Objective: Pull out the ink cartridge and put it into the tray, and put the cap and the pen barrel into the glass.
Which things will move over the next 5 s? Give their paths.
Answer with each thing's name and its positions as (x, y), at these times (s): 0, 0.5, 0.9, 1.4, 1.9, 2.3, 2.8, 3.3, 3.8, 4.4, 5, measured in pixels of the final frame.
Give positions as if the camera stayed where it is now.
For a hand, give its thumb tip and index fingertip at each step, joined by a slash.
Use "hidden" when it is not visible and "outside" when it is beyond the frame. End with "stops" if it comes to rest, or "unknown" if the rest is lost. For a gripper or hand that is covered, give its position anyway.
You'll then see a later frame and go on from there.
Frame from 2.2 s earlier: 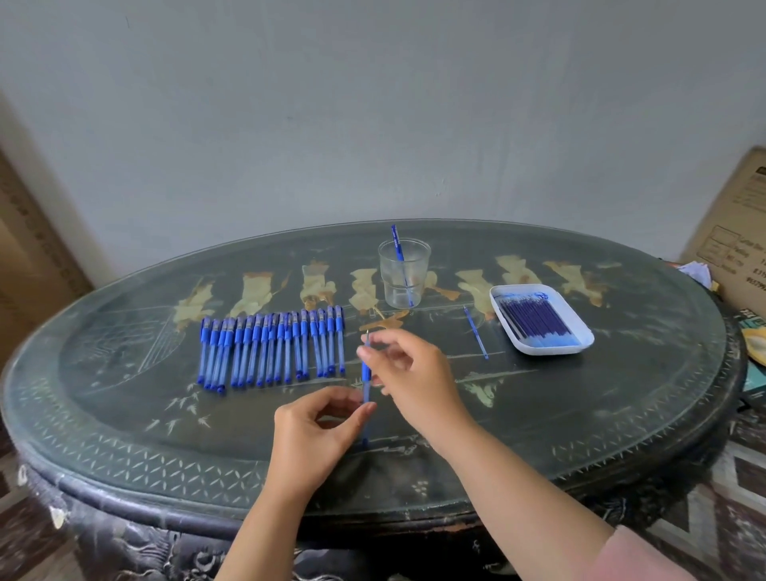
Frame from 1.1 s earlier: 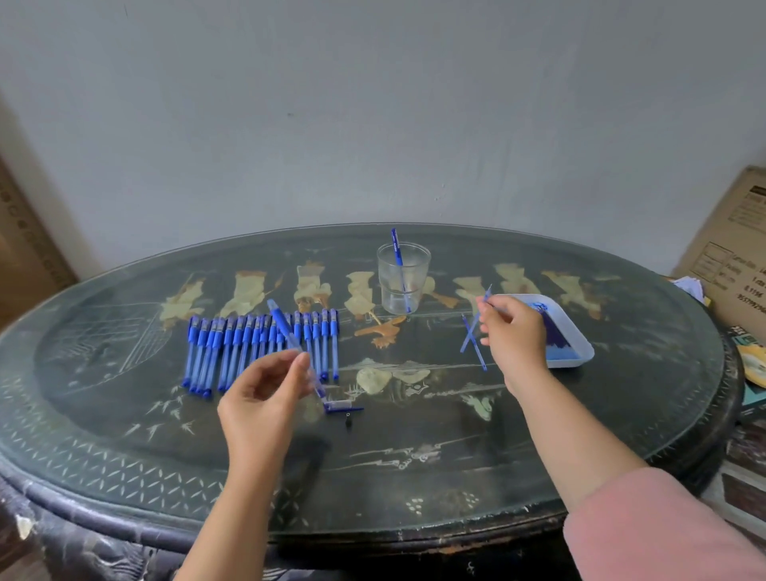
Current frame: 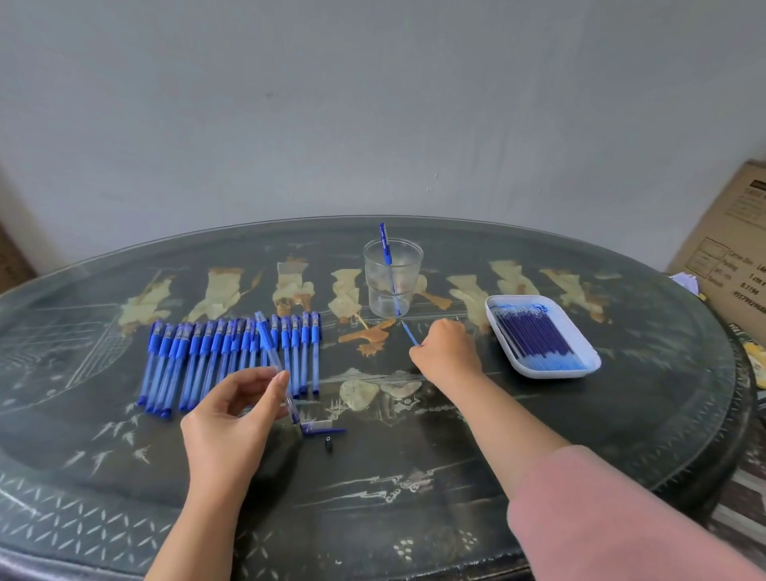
blue ballpoint pen barrel: (276, 365) (279, 365) (278, 367) (278, 368) (280, 372) (281, 368) (281, 370) (281, 381) (284, 383) (276, 384) (281, 390)
pale blue ink cartridge: (415, 343) (462, 335) (463, 337) (462, 336) (466, 351) stops
small metal pen tip: (329, 443) (329, 443) (329, 443) (329, 443) (329, 443) (329, 443) (329, 443) (329, 443) (329, 443) (329, 406) (329, 364)
dark blue ink cartridge: hidden hidden hidden hidden hidden hidden (435, 286) (323, 282) (284, 289) hidden hidden
left hand: (284, 379)/(278, 375) (286, 378)/(277, 374) (287, 380)/(278, 376) (287, 381)/(279, 375) (291, 386)/(282, 381) (292, 387)/(284, 381) (289, 391)/(283, 382) (284, 410)/(279, 394) (283, 411)/(280, 395) (279, 409)/(273, 393) (283, 413)/(280, 397)
right hand: (425, 354)/(433, 362) (463, 341)/(474, 348) (466, 344)/(472, 350) (470, 343)/(474, 349) (536, 345)/(532, 348) (534, 351)/(534, 348) (427, 311)/(424, 313) (305, 304)/(307, 307) (283, 326)/(286, 332) (329, 433)/(334, 420) (323, 373)/(320, 368)

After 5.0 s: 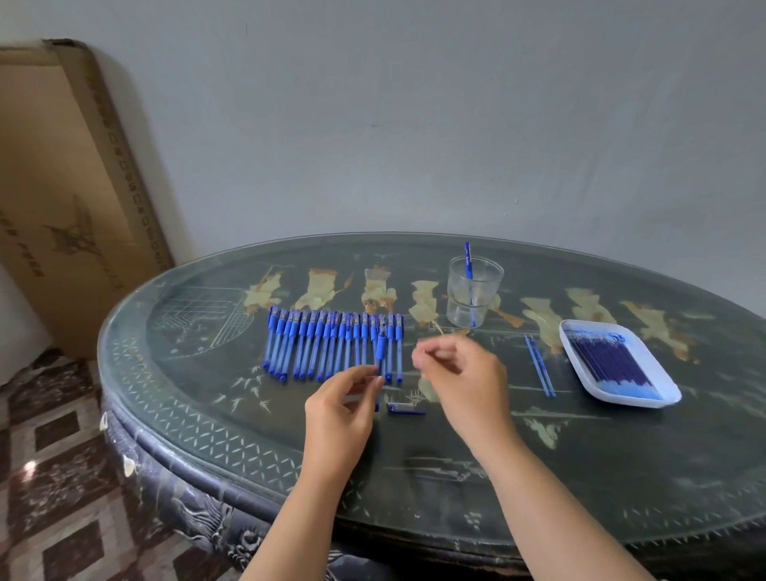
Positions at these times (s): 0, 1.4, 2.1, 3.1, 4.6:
clear pen cap with blue clip: (406, 410) (406, 410) (406, 410) (406, 410) (404, 305)
small metal pen tip: (421, 352) (391, 328) (392, 327) (390, 327) (389, 332)
left hand: (377, 388)/(378, 374) (383, 390)/(383, 375) (383, 390)/(383, 375) (384, 391)/(384, 378) (384, 397)/(388, 390)
right hand: (416, 359)/(416, 354) (392, 332)/(402, 331) (387, 335)/(394, 313) (394, 333)/(386, 325) (402, 303)/(408, 302)

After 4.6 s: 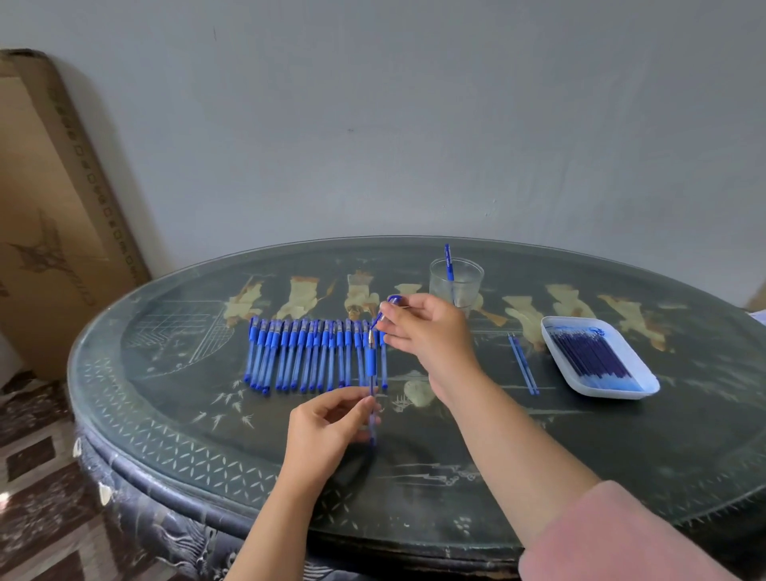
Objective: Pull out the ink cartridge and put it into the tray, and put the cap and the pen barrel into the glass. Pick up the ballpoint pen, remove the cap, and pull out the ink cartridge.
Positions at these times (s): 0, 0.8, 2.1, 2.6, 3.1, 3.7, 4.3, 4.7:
blue ballpoint pen barrel: (372, 387) (373, 382) (385, 368) (494, 249) (461, 287) stops
blue ballpoint pen barrel: (384, 358) (384, 358) (384, 358) (384, 358) (384, 358) (384, 358) (382, 349) (406, 343)
clear pen cap with blue clip: (384, 311) (374, 329) (394, 324) (516, 231) (469, 266) (480, 270) stops
clear pen cap with blue clip: (381, 325) (381, 325) (381, 325) (381, 325) (381, 325) (381, 325) (378, 324) (396, 317)
left hand: (368, 405)/(372, 398) (368, 405)/(374, 398) (372, 402)/(374, 397) (355, 387)/(361, 381) stops
right hand: (382, 309)/(388, 307) (366, 328)/(373, 325) (388, 334)/(395, 314) (511, 239)/(519, 231) (473, 263)/(467, 268) (474, 323)/(477, 311) (385, 361)/(388, 377) (413, 361)/(413, 378)

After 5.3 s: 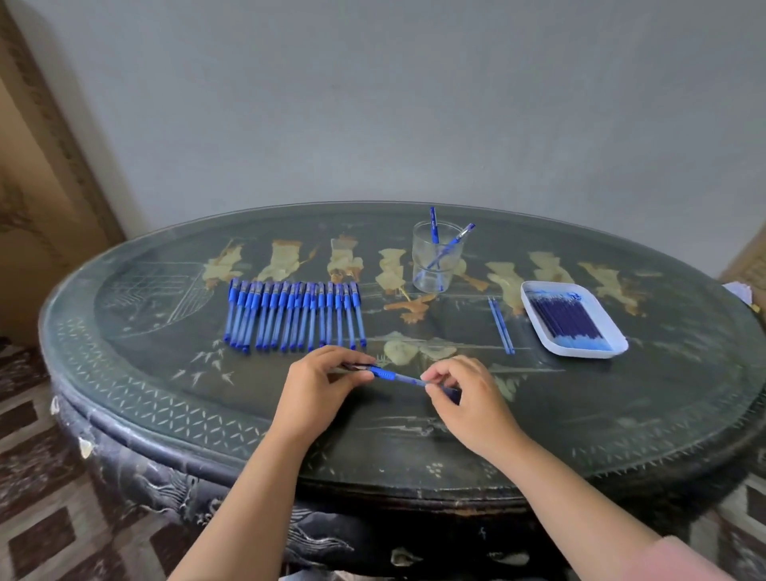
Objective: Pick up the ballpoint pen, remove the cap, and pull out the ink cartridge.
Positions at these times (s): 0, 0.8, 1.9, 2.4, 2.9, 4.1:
blue ballpoint pen barrel: (405, 379) (422, 387) (443, 373) stops
clear pen cap with blue clip: (361, 368) (375, 384) (363, 374) (366, 374) hidden (368, 372)
left hand: (371, 380)/(374, 365) (383, 382)/(384, 385) (374, 381)/(361, 377) (380, 379)/(363, 369) (397, 382)/(398, 368) (403, 371)/(393, 347)
right hand: (427, 391)/(424, 387) (409, 382)/(405, 392) (424, 379)/(427, 374) (423, 383)/(423, 378) (426, 380)/(421, 377) (421, 378)/(416, 375)

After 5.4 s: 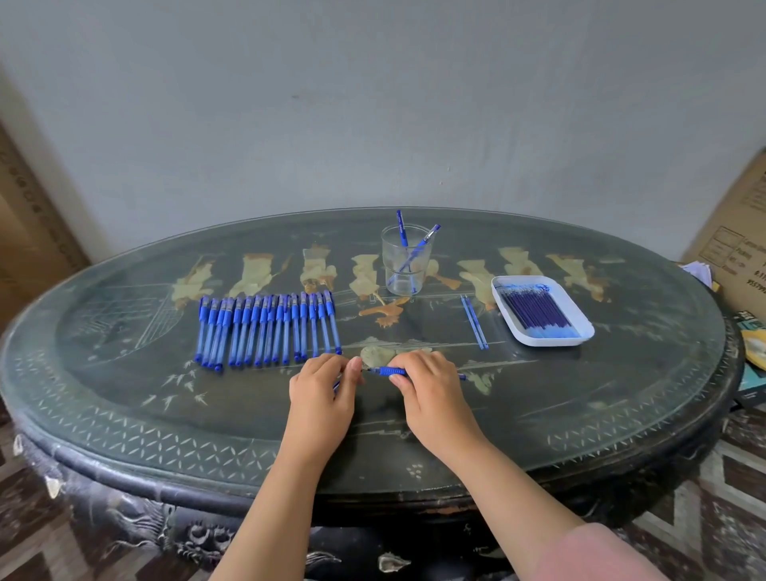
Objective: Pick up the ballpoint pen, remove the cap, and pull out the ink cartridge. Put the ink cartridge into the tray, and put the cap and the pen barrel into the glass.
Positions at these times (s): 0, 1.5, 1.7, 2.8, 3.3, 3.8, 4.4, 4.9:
blue ballpoint pen barrel: (409, 373) (416, 370) (416, 371) (379, 369) (377, 369) (294, 320) (310, 326) (309, 325)
pale blue ink cartridge: hidden hidden hidden (379, 317) (472, 248) (473, 333) stops
left hand: (356, 361)/(359, 386) (353, 396)/(357, 383) (356, 393)/(357, 373) (381, 397)/(383, 389) (376, 393)/(378, 383) (302, 339)/(302, 328) (314, 344)/(315, 338) (314, 343)/(314, 336)
right hand: (399, 376)/(392, 377) (406, 373)/(397, 373) (404, 374)/(398, 371) (378, 303)/(371, 309) (491, 236)/(485, 212) (469, 308)/(465, 308) (460, 312)/(466, 324) (459, 310)/(467, 319)

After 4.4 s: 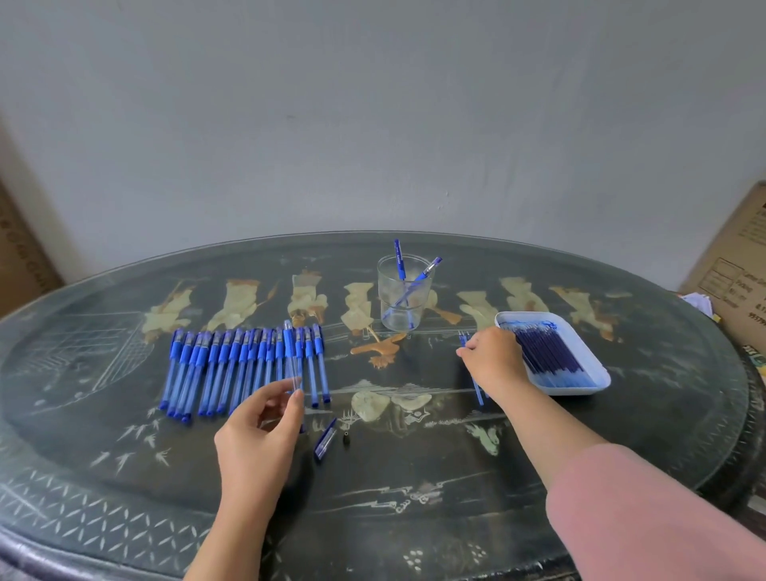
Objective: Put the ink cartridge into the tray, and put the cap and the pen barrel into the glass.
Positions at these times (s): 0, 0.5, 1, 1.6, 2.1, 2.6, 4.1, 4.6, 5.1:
blue ballpoint pen barrel: (294, 374) (294, 373) (293, 374) (297, 375) (300, 376) (319, 394) (322, 400) (308, 393) (286, 397)
small metal pen tip: (346, 440) (346, 440) (346, 440) (346, 440) (346, 440) (346, 440) (346, 440) (346, 440) (340, 424)
dark blue ink cartridge: hidden hidden hidden hidden (525, 324) (391, 319) (329, 328) hidden hidden
left hand: (299, 395)/(300, 388) (299, 394)/(299, 386) (300, 394)/(300, 386) (302, 396)/(301, 389) (303, 398)/(306, 388) (317, 420)/(324, 402) (323, 422)/(325, 404) (310, 416)/(310, 399) (290, 421)/(289, 406)
right hand: (462, 352)/(469, 366) (461, 350)/(469, 359) (465, 347)/(471, 356) (543, 355)/(541, 358) (540, 333)/(538, 350) (391, 319)/(388, 317) (324, 347)/(323, 349) (350, 384)/(340, 378) (339, 414)/(337, 412)

